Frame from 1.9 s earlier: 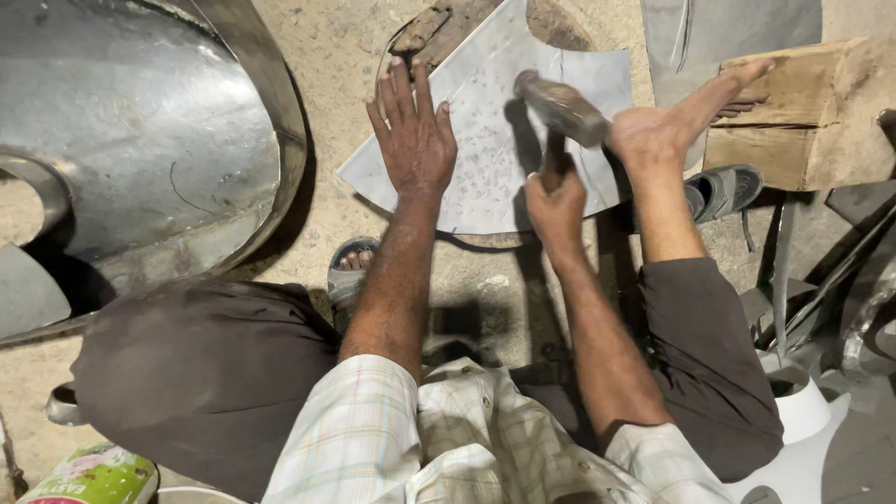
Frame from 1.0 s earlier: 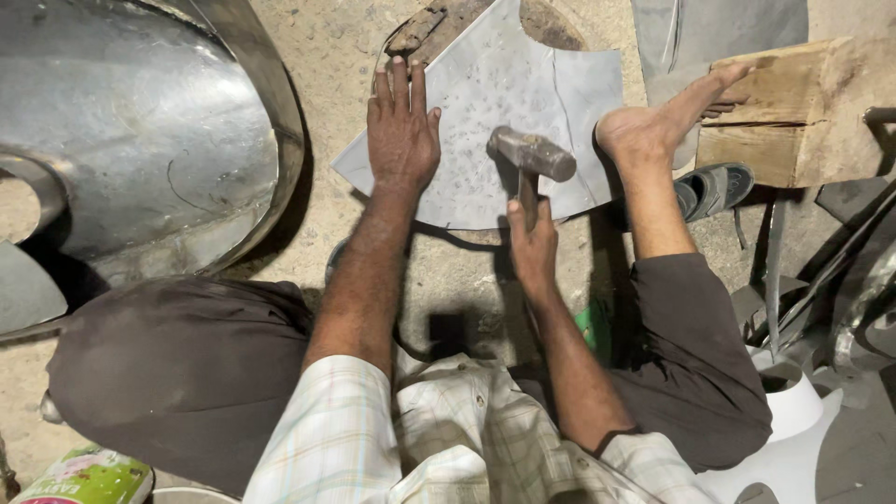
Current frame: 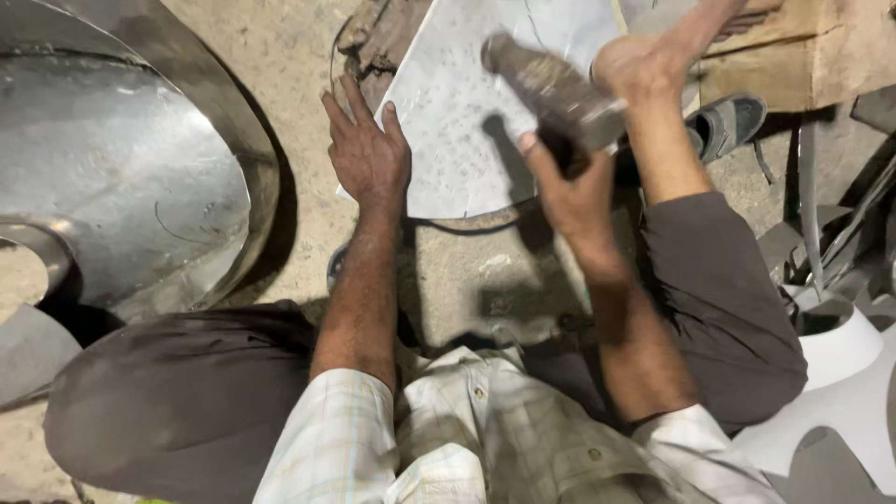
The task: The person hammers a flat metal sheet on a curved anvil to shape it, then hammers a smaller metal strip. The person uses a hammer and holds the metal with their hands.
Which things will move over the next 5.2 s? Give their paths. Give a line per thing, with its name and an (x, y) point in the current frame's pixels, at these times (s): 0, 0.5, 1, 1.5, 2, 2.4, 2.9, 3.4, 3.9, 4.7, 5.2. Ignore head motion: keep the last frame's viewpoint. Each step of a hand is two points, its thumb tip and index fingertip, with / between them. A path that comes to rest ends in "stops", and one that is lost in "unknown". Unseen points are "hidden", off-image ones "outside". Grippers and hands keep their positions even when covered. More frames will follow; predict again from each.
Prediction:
metal hammer with wooden handle: (557, 109) (514, 106) (568, 111) (694, 122) (845, 193) (846, 107) (735, 95) (626, 128) (552, 129) (499, 139) (483, 153)
fan-shaped dimpled metal sheet: (479, 109) (478, 104) (458, 102) (462, 104) (466, 104) (462, 104) (466, 100) (461, 98) (459, 95) (474, 93) (477, 85)
left hand: (387, 103)/(338, 72) (384, 110)/(341, 79) (357, 84)/(320, 55) (358, 87)/(329, 66) (355, 84)/(327, 66) (355, 83)/(327, 67) (353, 77)/(322, 61) (352, 68)/(319, 56) (357, 77)/(312, 55) (374, 86)/(324, 62) (379, 103)/(316, 59)
right hand: (527, 146)/(537, 130) (494, 130)/(509, 119) (511, 115)/(525, 96) (571, 103)/(596, 75) (694, 152)/(668, 117) (751, 116)/(711, 119) (626, 167)/(643, 149) (574, 199)/(607, 163) (517, 185)/(532, 187) (495, 204)/(519, 189) (484, 189)/(484, 186)

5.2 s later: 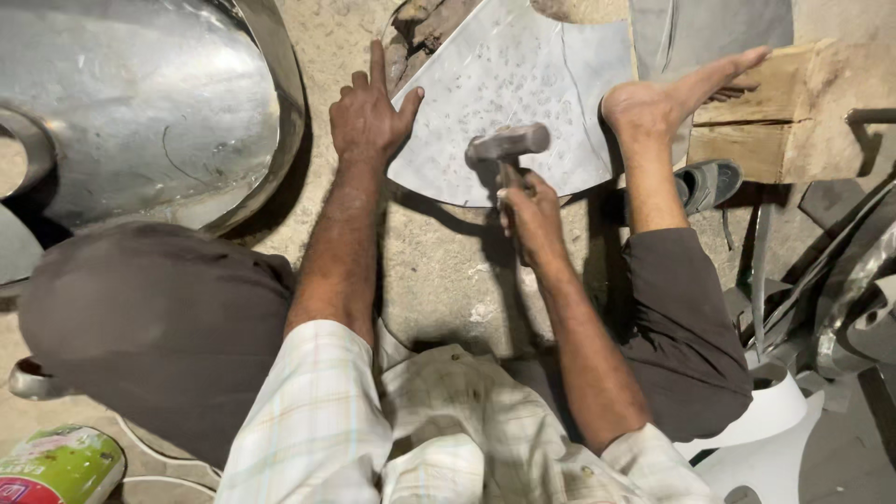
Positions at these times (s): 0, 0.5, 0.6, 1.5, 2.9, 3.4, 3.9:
metal hammer with wooden handle: (508, 157) (680, 203) (519, 151) (766, 149) (607, 154) (777, 200) (783, 137)
fan-shaped dimpled metal sheet: (511, 98) (523, 111) (525, 109) (526, 105) (509, 98) (484, 104) (483, 100)
left hand: (418, 91)/(370, 35) (423, 99)/(369, 56) (417, 94)/(370, 53) (412, 96)/(384, 50) (410, 91)/(357, 54) (396, 91)/(352, 68) (391, 84)/(362, 106)
right hand: (503, 189)/(501, 188) (619, 192)/(610, 151) (509, 160)/(510, 170) (721, 217)/(666, 168) (556, 159)/(542, 129) (676, 224)/(639, 149) (698, 171)/(655, 117)

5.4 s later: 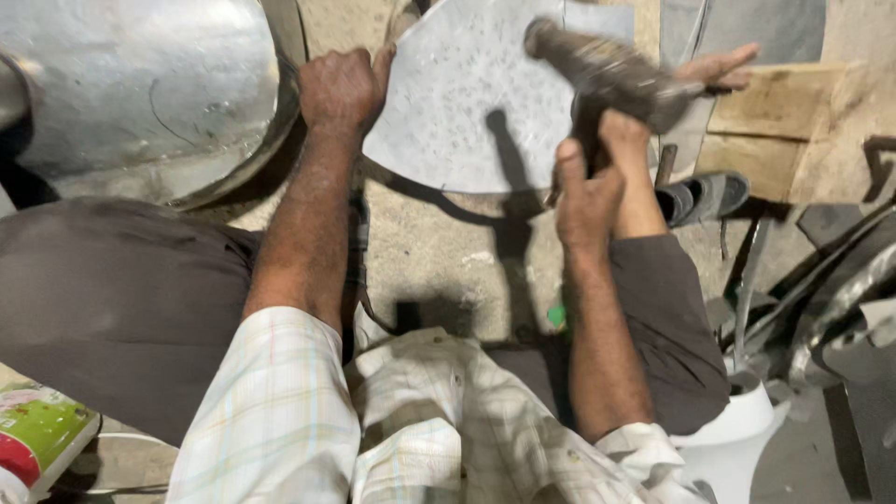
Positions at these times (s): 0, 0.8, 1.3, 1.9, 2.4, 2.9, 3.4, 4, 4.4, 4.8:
metal hammer with wooden handle: (605, 87) (840, 181) (783, 82) (815, 115) (548, 54) (625, 135) (547, 114) (593, 117) (510, 158) (795, 312)
fan-shaped dimpled metal sheet: (483, 84) (506, 88) (503, 92) (501, 92) (497, 91) (500, 89) (496, 94) (494, 93) (487, 100) (508, 101)
left hand: (388, 48)/(358, 73) (408, 71)/(378, 88) (406, 86)/(378, 96) (405, 85)/(380, 99) (399, 84)/(378, 97) (397, 55)/(373, 68) (407, 44)/(373, 52) (401, 46)/(365, 53) (397, 44)/(361, 43) (412, 56)/(364, 14)
right hand: (566, 144)/(561, 169) (739, 174)/(714, 133) (649, 138)/(646, 119) (669, 140)/(658, 114) (533, 124)/(547, 119) (594, 167)/(581, 173) (518, 129)/(523, 141) (549, 156)/(554, 156) (516, 192)/(526, 177) (672, 242)/(680, 204)

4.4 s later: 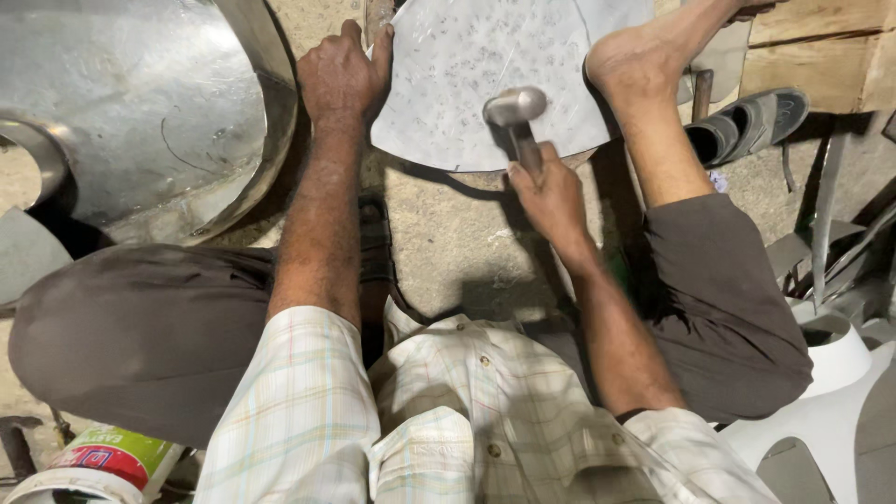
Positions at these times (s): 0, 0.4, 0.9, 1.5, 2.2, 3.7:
metal hammer with wooden handle: (518, 122) (861, 237) (879, 165) (838, 201) (513, 60) (828, 128)
fan-shaped dimpled metal sheet: (487, 64) (510, 60) (526, 56) (521, 53) (501, 41) (533, 56)
left hand: (384, 28)/(351, 35) (403, 37)/(349, 5) (419, 43)/(350, 18) (409, 38)/(358, 7) (375, 50)/(352, 36) (405, 24)/(370, 1)
right hand: (529, 156)/(538, 138) (704, 181)/(709, 136) (742, 151)/(723, 117) (632, 125)/(648, 79) (482, 110)/(501, 69) (642, 123)/(660, 127)

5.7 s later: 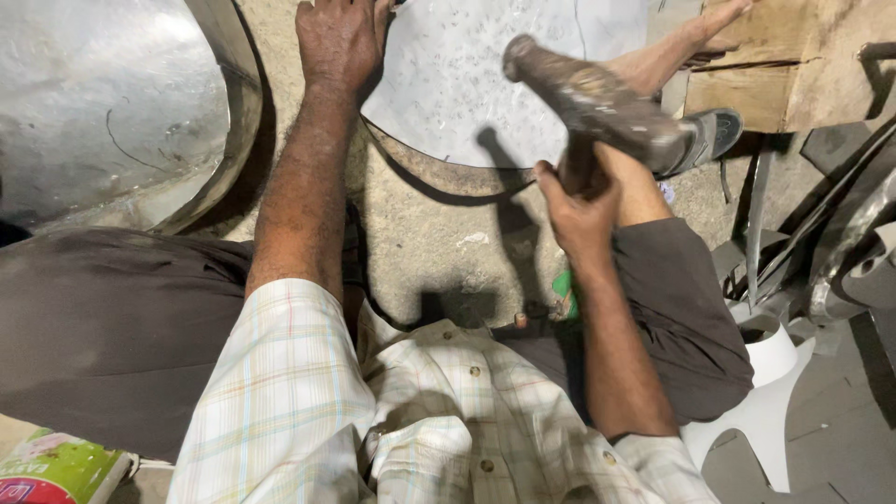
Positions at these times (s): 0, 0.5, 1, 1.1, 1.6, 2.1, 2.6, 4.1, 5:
metal hammer with wooden handle: (594, 115) (515, 115) (521, 129) (507, 137) (492, 156) (490, 186) (459, 243) (424, 261) (511, 128)
fan-shaped dimpled metal sheet: hidden hidden hidden (464, 47) (462, 37) (459, 38) (426, 49) (406, 27) (400, 23)
right hand: (543, 169)/(565, 147) (497, 170)/(516, 142) (513, 175)/(530, 159) (502, 187)/(522, 170) (471, 198)/(495, 187) (464, 239)/(483, 220) (446, 282)/(453, 275) (440, 298)/(454, 289) (494, 168)/(491, 175)

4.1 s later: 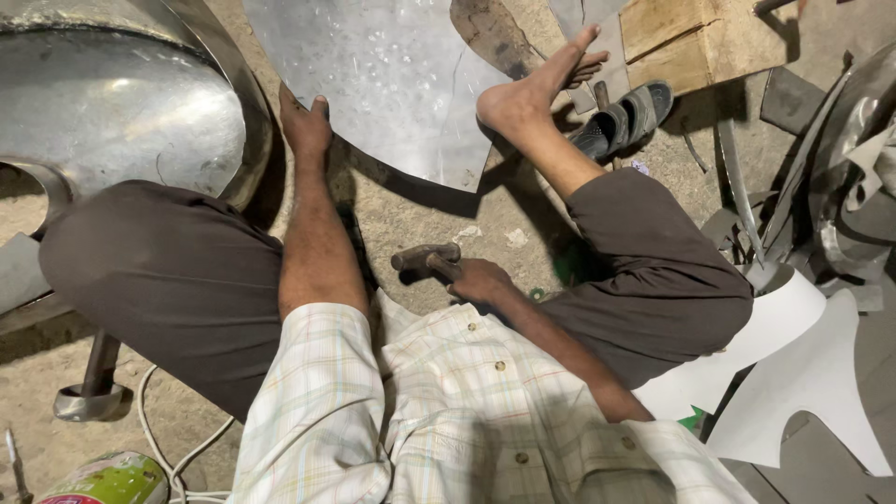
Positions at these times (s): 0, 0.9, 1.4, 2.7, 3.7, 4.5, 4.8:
metal hammer with wooden handle: (431, 260) (484, 133) (666, 10) (587, 5) (497, 130) (547, 12) (485, 77)
fan-shaped dimpled metal sheet: (385, 67) (380, 64) (378, 75) (391, 72) (406, 75) (415, 71) (414, 81)
left hand: (323, 87)/(279, 60) (314, 66)/(275, 94) (324, 71)/(274, 88) (329, 64)/(285, 78) (358, 55)/(288, 45) (394, 60)/(370, 27) (390, 63)/(366, 31)
right hand: (450, 290)/(463, 285) (476, 168)/(477, 177) (633, 61)/(595, 39) (540, 65)/(526, 78) (493, 156)/(496, 163) (543, 53)/(527, 82) (486, 89)/(486, 101)

